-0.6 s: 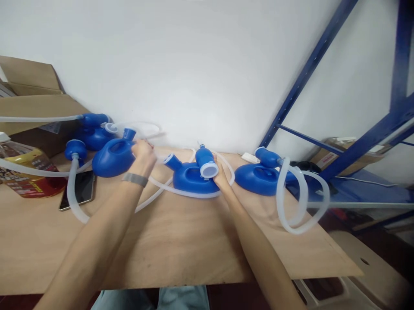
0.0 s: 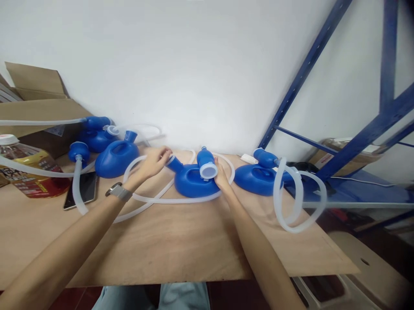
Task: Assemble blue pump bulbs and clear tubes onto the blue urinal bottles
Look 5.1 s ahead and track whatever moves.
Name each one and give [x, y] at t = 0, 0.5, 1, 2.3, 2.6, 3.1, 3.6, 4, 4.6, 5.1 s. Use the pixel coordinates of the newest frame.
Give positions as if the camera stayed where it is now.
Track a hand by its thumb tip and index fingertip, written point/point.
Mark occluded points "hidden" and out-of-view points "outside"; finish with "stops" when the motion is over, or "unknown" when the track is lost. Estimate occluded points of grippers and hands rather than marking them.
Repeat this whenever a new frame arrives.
blue pump bulb: [206, 161] [207, 163] [208, 164] [195, 178] [194, 174] [197, 171] [190, 177] [186, 181] [189, 181] [168, 167]
white plastic ring: [170, 160] [170, 166] hidden hidden [144, 182] stops
white plastic ring: [208, 171] [211, 173] [209, 174] [181, 182] [177, 171] [183, 165] [174, 173] [168, 177] hidden hidden
translucent silicone insert: [208, 171] [211, 174] [209, 175] [179, 182] [175, 171] [164, 162] [150, 172] [138, 181] stops
left hand: [170, 152]/[171, 156] [178, 164]/[167, 171] [161, 173]/[151, 175] [176, 186]/[189, 171] [187, 169]/[181, 154] [164, 150]/[165, 156] [157, 168]/[151, 165] [176, 187]/[169, 193] [159, 171]/[152, 179] [162, 169]/[163, 162]
right hand: [217, 155]/[204, 163] [219, 158]/[208, 153] [217, 167]/[217, 151] [189, 189]/[196, 160] [194, 178]/[197, 162] [194, 180]/[202, 160] [192, 186]/[195, 166] [189, 190]/[191, 170] [197, 182]/[197, 166] [194, 178]/[197, 172]

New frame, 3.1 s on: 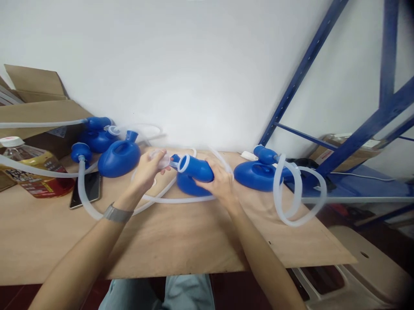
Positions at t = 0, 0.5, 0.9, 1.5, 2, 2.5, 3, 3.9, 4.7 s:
blue pump bulb: [198, 169] [192, 175] [188, 179] [190, 179] [170, 166] [180, 174] [186, 185] [170, 173] [157, 168]
clear tube with cap: [183, 201] [183, 201] [183, 201] [183, 201] [183, 201] [183, 199] [195, 199] [184, 197] [181, 208]
white plastic ring: [184, 164] [176, 172] [172, 176] hidden hidden hidden hidden hidden hidden
translucent silicone insert: [166, 161] [151, 173] [141, 182] stops
left hand: [165, 150]/[166, 155] [158, 167]/[153, 164] [178, 185]/[172, 191] [161, 170]/[154, 178] [164, 168]/[164, 161] [172, 176]/[171, 168] [179, 199]/[178, 184] [169, 178]/[166, 167] [151, 172]/[149, 159]
right hand: [195, 178]/[203, 158] [193, 184]/[196, 164] [190, 188]/[192, 168] [198, 180]/[198, 165] [196, 176]/[198, 170] [202, 169]/[199, 175] [216, 150]/[209, 159] [236, 137]/[225, 139] [194, 162]/[194, 166]

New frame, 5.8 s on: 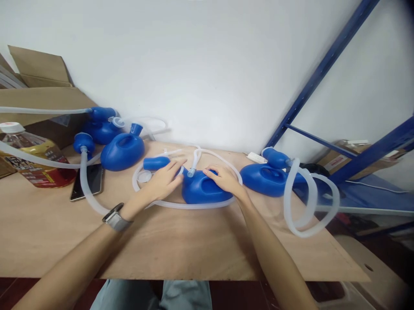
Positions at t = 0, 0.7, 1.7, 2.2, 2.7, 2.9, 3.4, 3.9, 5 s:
blue urinal bottle: [206, 188] [208, 186] [215, 180] stops
blue pump bulb: [156, 163] [156, 163] [160, 162] [157, 162] [153, 165] [155, 173] [168, 173] [169, 165] [166, 173]
white plastic ring: [181, 171] [181, 169] [182, 160] stops
white plastic ring: hidden hidden [154, 169] [143, 162] [137, 161] [139, 167] [149, 170] [155, 160] [149, 170]
translucent silicone insert: [145, 176] [145, 176] [145, 176] [145, 176] [145, 176] [146, 177] [148, 181] [150, 184] [137, 163]
left hand: [184, 175]/[187, 162] [182, 174]/[184, 156] [158, 169]/[156, 170] [144, 157]/[146, 160] [138, 154]/[143, 155] [142, 161]/[149, 161] [163, 173]/[162, 154] [155, 172]/[157, 167] [138, 158]/[139, 154]
right hand: [203, 170]/[204, 176] [206, 167]/[207, 174] [169, 169]/[164, 157] [165, 167]/[163, 158] [164, 173]/[165, 164] [163, 173]/[167, 166] [174, 166]/[167, 164] [168, 168]/[170, 158] [174, 172]/[173, 164]

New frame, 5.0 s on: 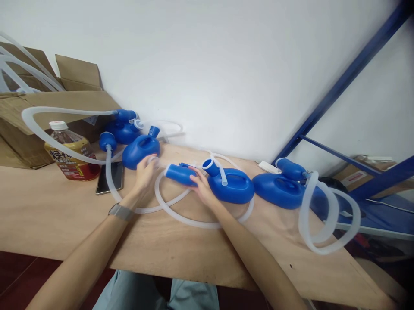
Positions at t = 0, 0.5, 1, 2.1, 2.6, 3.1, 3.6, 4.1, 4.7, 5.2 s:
blue pump bulb: [182, 175] [181, 176] [182, 180] [180, 187] [178, 189] [180, 191] [179, 192] [178, 180] stops
clear tube with cap: [196, 224] [196, 224] [196, 224] [196, 224] [196, 224] [196, 224] [196, 224] [196, 224] [203, 213] [215, 217]
translucent silicone insert: [156, 164] [166, 168] [169, 170] [169, 175] [169, 178] [171, 181] [171, 183] hidden hidden hidden
left hand: [157, 159]/[158, 155] [175, 165]/[174, 163] [180, 171]/[177, 165] [178, 173]/[179, 170] [180, 175]/[183, 174] [180, 179]/[183, 177] [178, 181]/[180, 182] [173, 168]/[174, 168] [173, 161]/[168, 156] [187, 148]/[184, 151]
right hand: [190, 175]/[188, 167] [184, 185]/[187, 171] [181, 190]/[188, 166] [177, 202]/[185, 168] [175, 205]/[182, 169] [176, 208]/[184, 174] [176, 208]/[183, 175] [178, 193]/[185, 166] [224, 179]/[229, 159] [228, 178]/[223, 166]

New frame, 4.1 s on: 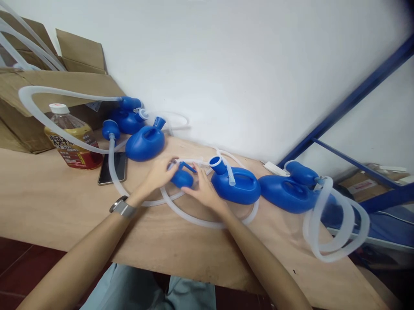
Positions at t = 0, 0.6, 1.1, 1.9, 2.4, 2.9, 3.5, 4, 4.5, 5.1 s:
clear tube with cap: [202, 223] [204, 212] [208, 219] [206, 233] [202, 226] [218, 209] stops
left hand: [178, 164]/[179, 163] [178, 156]/[173, 150] [195, 144]/[190, 146] [212, 163]/[208, 161] [214, 170]/[206, 159] [204, 171]/[208, 165] [206, 168]/[210, 161] [222, 163]/[215, 151] [217, 161]/[214, 153] [223, 157]/[218, 158]
right hand: [182, 189]/[190, 163] [232, 179]/[239, 158] [236, 178]/[231, 165] [244, 168]/[236, 169] [242, 170]/[236, 169] [238, 173]/[236, 169] [235, 173]/[235, 168] [234, 173]/[233, 171] [236, 174]/[234, 171] [228, 158]/[231, 170]

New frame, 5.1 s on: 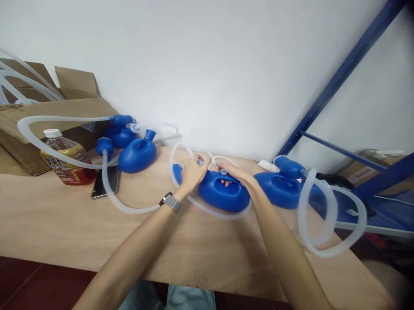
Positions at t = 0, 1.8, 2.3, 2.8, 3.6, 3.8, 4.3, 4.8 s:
blue urinal bottle: [224, 191] hidden [215, 179] [215, 179] [215, 179] [215, 179] [208, 168] [212, 166]
blue pump bulb: [178, 173] [178, 173] [178, 173] [186, 155] [198, 151] [202, 151] [180, 166] [199, 178]
clear tube with cap: [210, 211] [205, 207] [204, 194] [204, 193] [205, 194] [206, 193] [195, 190] [205, 193]
left hand: [209, 159]/[205, 161] [204, 164]/[196, 147] [183, 169]/[183, 163] [187, 164]/[194, 161] [187, 155]/[193, 155] [185, 159]/[193, 158] [175, 174]/[179, 160] [191, 187]/[202, 182]

